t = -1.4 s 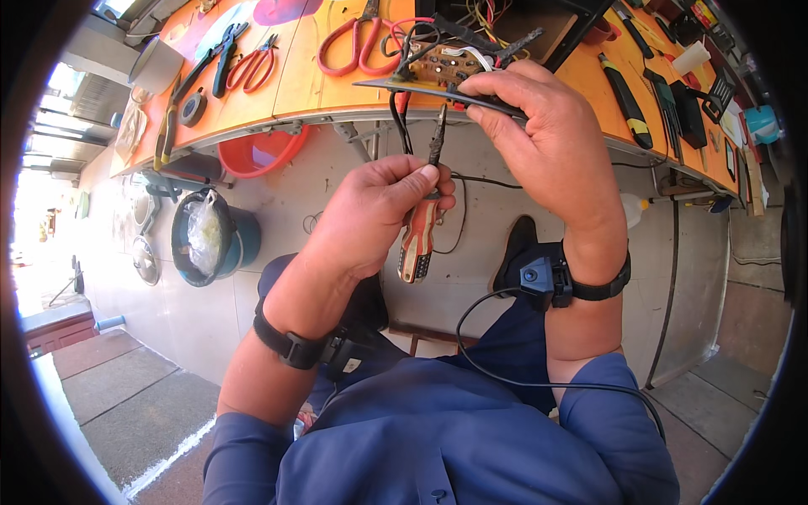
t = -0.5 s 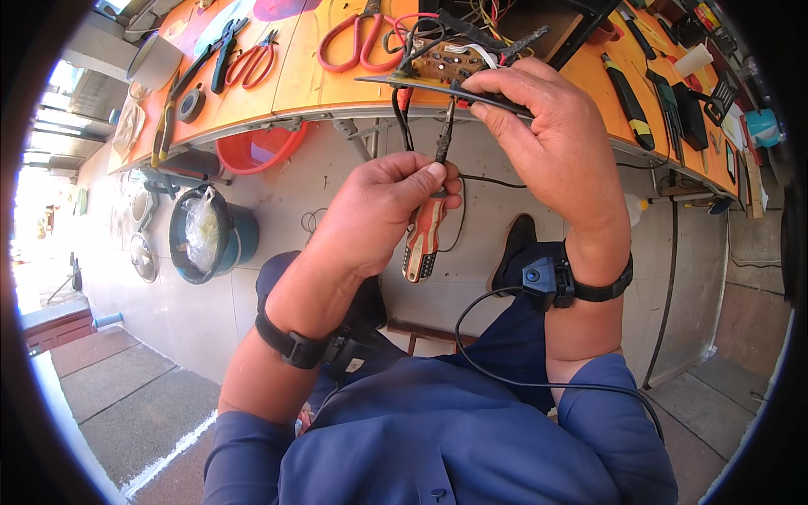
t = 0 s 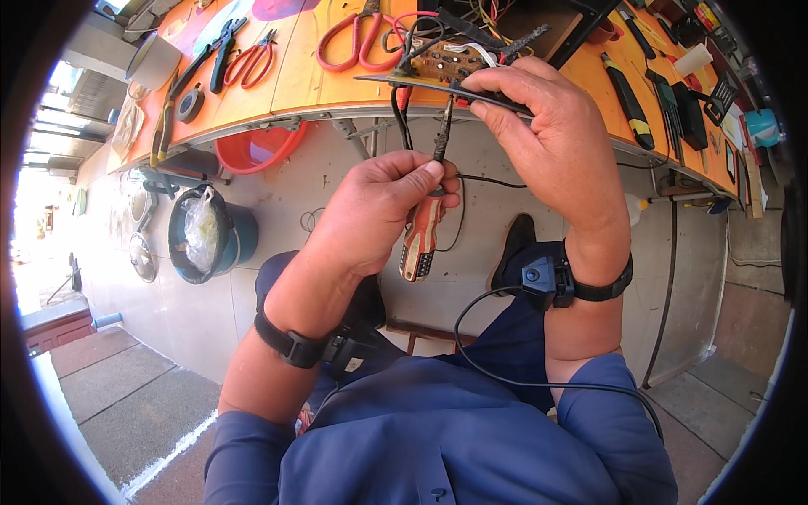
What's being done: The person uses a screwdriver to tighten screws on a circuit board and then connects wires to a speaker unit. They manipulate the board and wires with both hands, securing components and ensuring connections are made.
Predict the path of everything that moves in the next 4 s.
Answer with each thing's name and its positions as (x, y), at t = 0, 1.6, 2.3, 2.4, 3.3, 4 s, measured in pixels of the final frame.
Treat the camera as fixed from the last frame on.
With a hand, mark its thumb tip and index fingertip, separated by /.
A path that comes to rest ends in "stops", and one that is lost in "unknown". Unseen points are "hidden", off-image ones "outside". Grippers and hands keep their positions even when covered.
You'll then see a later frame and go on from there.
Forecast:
left hand: (437, 163)/(451, 173) (423, 154)/(444, 168) (436, 163)/(436, 165) (439, 163)/(438, 166) (440, 159)/(433, 154) (432, 155)/(428, 144)

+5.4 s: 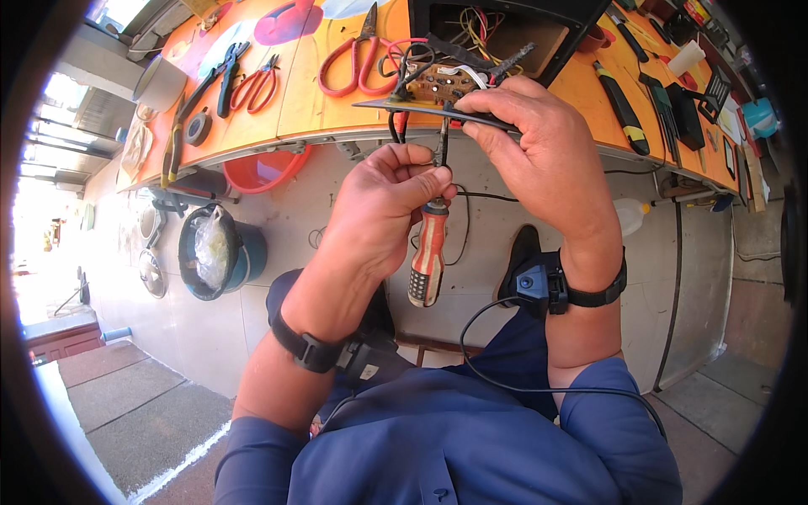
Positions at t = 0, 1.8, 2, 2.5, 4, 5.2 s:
screwdriver with stars-and-stripes handle: (434, 220) (334, 13) (338, 12) (340, 17) (344, 15) (308, 309)
metal speaker back plate with circuit board: (441, 98) (438, 119) (438, 116) (458, 115) stops
left hand: (438, 170)/(430, 154) (324, 28)/(317, 33) (328, 28)/(320, 33) (332, 33)/(324, 33) (334, 33)/(332, 32) (356, 245)/(338, 232)
right hand: (478, 128)/(474, 104) (496, 158)/(474, 123) (499, 162)/(474, 122) (512, 188)/(516, 121) (569, 166)/(588, 119) (406, 306)/(400, 283)

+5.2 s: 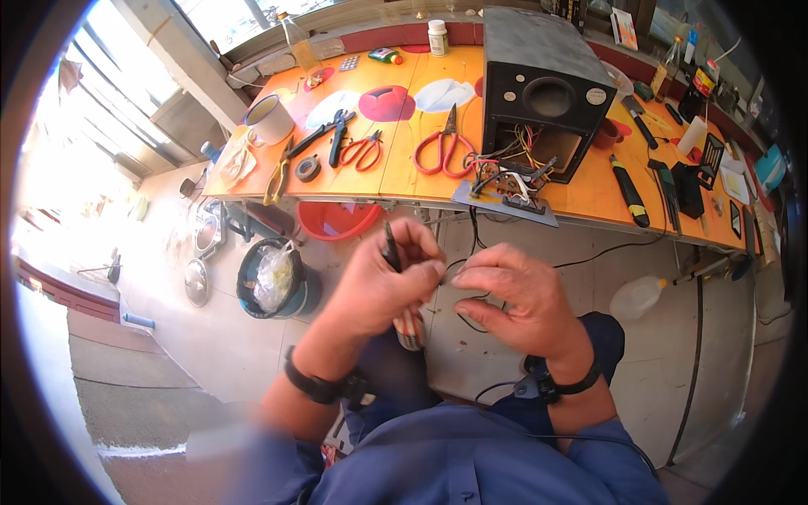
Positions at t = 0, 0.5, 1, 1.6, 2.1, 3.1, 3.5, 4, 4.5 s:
screwdriver with stars-and-stripes handle: (403, 297) (422, 378) (417, 390) (456, 387) (457, 369) (459, 368) (460, 368) (465, 352) (476, 328)
left hand: (444, 260)/(433, 251) (459, 337)/(449, 331) (448, 348)/(445, 339) (452, 422)/(471, 381) (442, 407)/(451, 359) (439, 397)/(455, 359) (431, 385)/(460, 364) (451, 381)/(460, 345) (470, 358)/(473, 332)
right hand: (465, 307)/(467, 283) (464, 353)/(468, 346) (462, 358)/(459, 352) (528, 301)/(518, 305) (539, 303)/(525, 307) (531, 307)/(518, 308) (528, 304)/(516, 305) (530, 290)/(517, 294) (528, 269)/(515, 267)

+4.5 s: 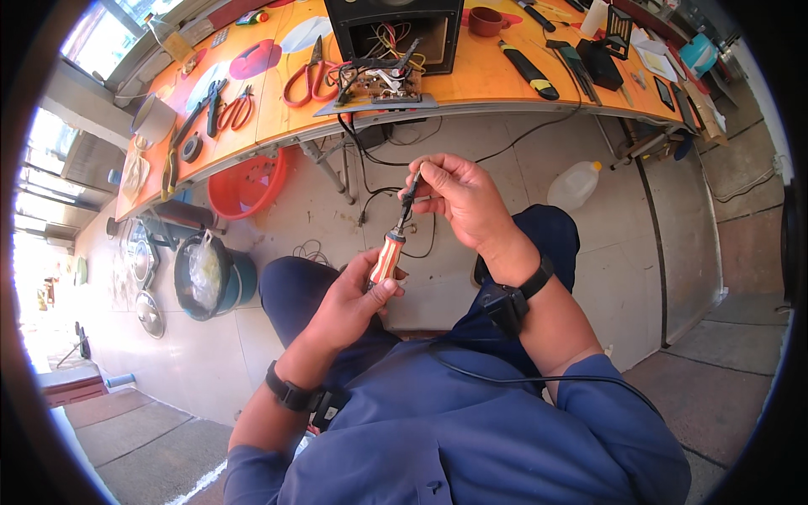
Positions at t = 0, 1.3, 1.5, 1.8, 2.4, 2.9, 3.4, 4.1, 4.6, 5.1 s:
screwdriver with stars-and-stripes handle: (393, 247) (396, 217) (396, 214) (407, 206) (412, 185) (412, 183) stops
left hand: (395, 281)/(393, 253) (398, 250)/(400, 224) (400, 249)/(401, 224) (411, 237)/(410, 213) (420, 212)/(418, 193) (419, 209)/(418, 191) (412, 207)/(416, 190) (425, 217)/(419, 191) stops
right hand: (425, 166)/(412, 169) (434, 119)/(423, 95) (433, 113)/(424, 94) (429, 106)/(422, 89) (427, 99)/(421, 84) stops

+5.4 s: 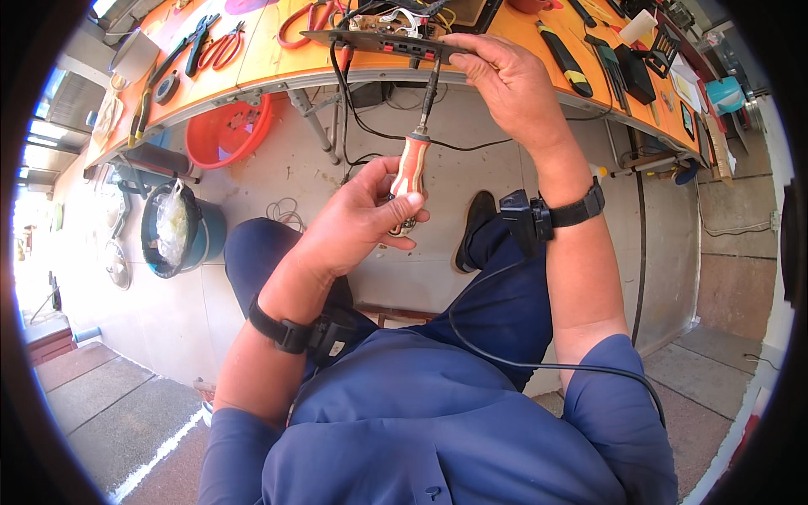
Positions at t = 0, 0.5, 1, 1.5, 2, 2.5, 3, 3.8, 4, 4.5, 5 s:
left hand: (420, 194)/(417, 172) (415, 202)/(420, 177) (418, 205)/(423, 181) (417, 204)/(423, 184) (420, 210)/(423, 188) (416, 207)/(423, 186) (407, 208)/(417, 186) (425, 193)/(426, 179) (422, 197)/(423, 181) (396, 153)/(423, 162) (412, 155)/(425, 157)

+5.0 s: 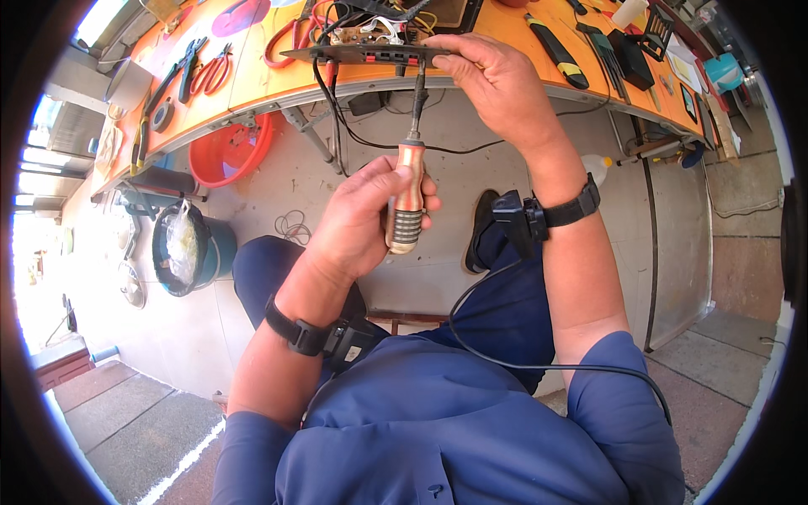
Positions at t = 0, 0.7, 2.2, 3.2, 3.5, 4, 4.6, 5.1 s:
left hand: (406, 166)/(420, 167) (404, 154)/(422, 163) (410, 150)/(424, 154) (406, 149)/(421, 148) (400, 149)/(418, 145) (402, 153)/(415, 149) (399, 151)/(417, 146) (415, 150)/(414, 148)

